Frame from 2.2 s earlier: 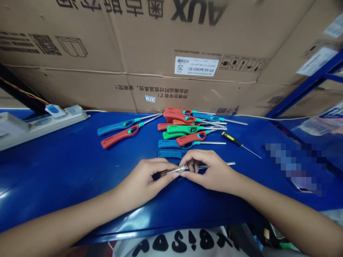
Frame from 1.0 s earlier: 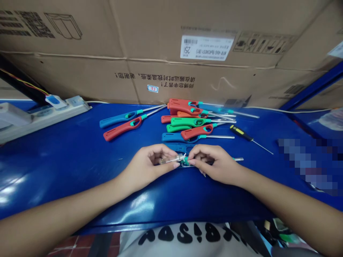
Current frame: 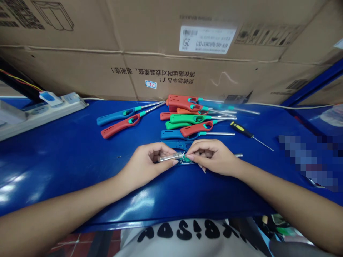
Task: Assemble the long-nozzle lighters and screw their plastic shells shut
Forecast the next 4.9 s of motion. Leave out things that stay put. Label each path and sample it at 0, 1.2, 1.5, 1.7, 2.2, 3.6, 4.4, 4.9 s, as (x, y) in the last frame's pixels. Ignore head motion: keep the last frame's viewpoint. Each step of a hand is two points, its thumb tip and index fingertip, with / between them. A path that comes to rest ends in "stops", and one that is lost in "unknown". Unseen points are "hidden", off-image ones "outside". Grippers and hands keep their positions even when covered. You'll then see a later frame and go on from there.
clear lighter gas tank: (170, 157) (171, 158) (172, 158) (172, 158) (173, 157) (172, 155) (173, 163) (173, 164)
left hand: (179, 162)/(176, 157) (180, 164)/(177, 159) (181, 162)/(178, 158) (181, 163)/(178, 159) (181, 163)/(178, 156) (180, 160)/(178, 155) (173, 165)/(177, 164) (172, 165)/(173, 166)
right hand: (187, 158)/(187, 159) (188, 156)/(188, 160) (187, 155)/(187, 159) (187, 155)/(187, 160) (184, 156)/(189, 157) (184, 152)/(186, 156) (190, 154)/(183, 152) (193, 169)/(180, 169)

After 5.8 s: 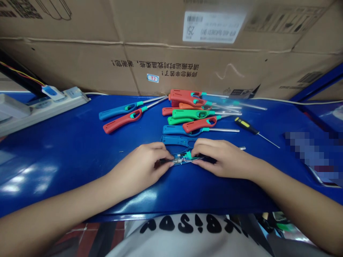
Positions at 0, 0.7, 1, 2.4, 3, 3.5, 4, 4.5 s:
blue plastic shell half: (181, 141) (181, 141) (181, 141) (183, 142) (186, 148) (187, 153) (180, 188) (186, 156)
left hand: (171, 163)/(176, 164) (179, 175)/(191, 166) (179, 173)/(190, 165) (175, 165)/(188, 162) (172, 154)/(183, 145) (175, 157)/(185, 147) (182, 204)/(173, 179) (176, 166)/(184, 150)
right hand: (196, 162)/(193, 161) (199, 157)/(197, 161) (199, 159)/(197, 161) (199, 150)/(199, 150) (198, 144)/(193, 141) (195, 157)/(186, 148) (201, 202)/(199, 183) (195, 145)/(200, 153)

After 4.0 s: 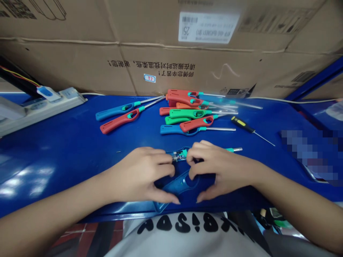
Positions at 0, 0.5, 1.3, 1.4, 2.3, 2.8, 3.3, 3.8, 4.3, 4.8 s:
blue long-nozzle lighter body: (184, 153) (188, 158) (184, 155) (184, 155) (184, 152) (188, 146) (186, 150) (186, 153) (186, 142) (180, 155)
blue plastic shell half: (177, 186) (182, 155) (178, 155) (178, 155) (179, 152) (182, 145) (180, 150) (181, 153) (178, 143) (175, 155)
left hand: (179, 202)/(170, 178) (173, 164)/(181, 149) (171, 164)/(173, 152) (171, 164)/(173, 152) (174, 159)/(173, 153) (174, 154)/(174, 138) (177, 158)/(177, 151) (176, 160)/(179, 153) (169, 151)/(170, 145) (175, 162)/(173, 163)
right hand: (198, 200)/(196, 181) (192, 144)/(196, 152) (185, 162)/(182, 148) (186, 162)/(182, 149) (190, 155)/(188, 152) (199, 141)/(205, 149) (194, 153)/(187, 151) (193, 156)/(188, 152) (217, 141)/(214, 139) (195, 159)/(194, 155)

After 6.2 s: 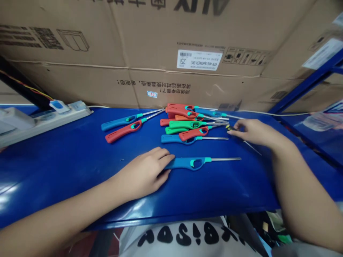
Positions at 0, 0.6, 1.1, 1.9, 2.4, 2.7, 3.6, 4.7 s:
blue long-nozzle lighter body: (190, 163) (184, 170) (190, 169) (194, 162) (194, 162) (194, 162) (186, 162) (186, 163)
black and yellow screwdriver: (238, 134) (126, 146) (142, 137) (197, 129) (187, 143) (179, 150) (182, 141) (174, 145)
tiny metal screw: (122, 160) (122, 160) (130, 152) (172, 151) (178, 167) (177, 170) (177, 159) hidden
left hand: (169, 170)/(175, 160) (176, 182)/(184, 177) (176, 180)/(186, 171) (173, 156)/(174, 156) (179, 172)/(179, 173) (180, 175)/(180, 176) (177, 169)/(180, 159) (177, 169)/(179, 161)
right hand: (228, 132)/(237, 133) (138, 144)/(137, 139) (159, 124)/(159, 126) (209, 110)/(210, 119) (187, 136)/(190, 112) (184, 156)/(173, 124) (178, 148)/(180, 120) (169, 150)/(160, 128)

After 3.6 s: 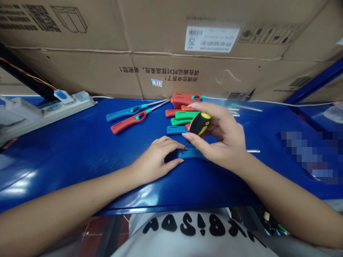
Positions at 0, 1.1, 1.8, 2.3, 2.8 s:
black and yellow screwdriver: (196, 129) (187, 132) (193, 131) (190, 128) (190, 129)
right hand: (187, 138)/(190, 107) (178, 140)/(168, 116) (185, 131)/(180, 110) (192, 126)/(179, 107) (196, 123)/(180, 101)

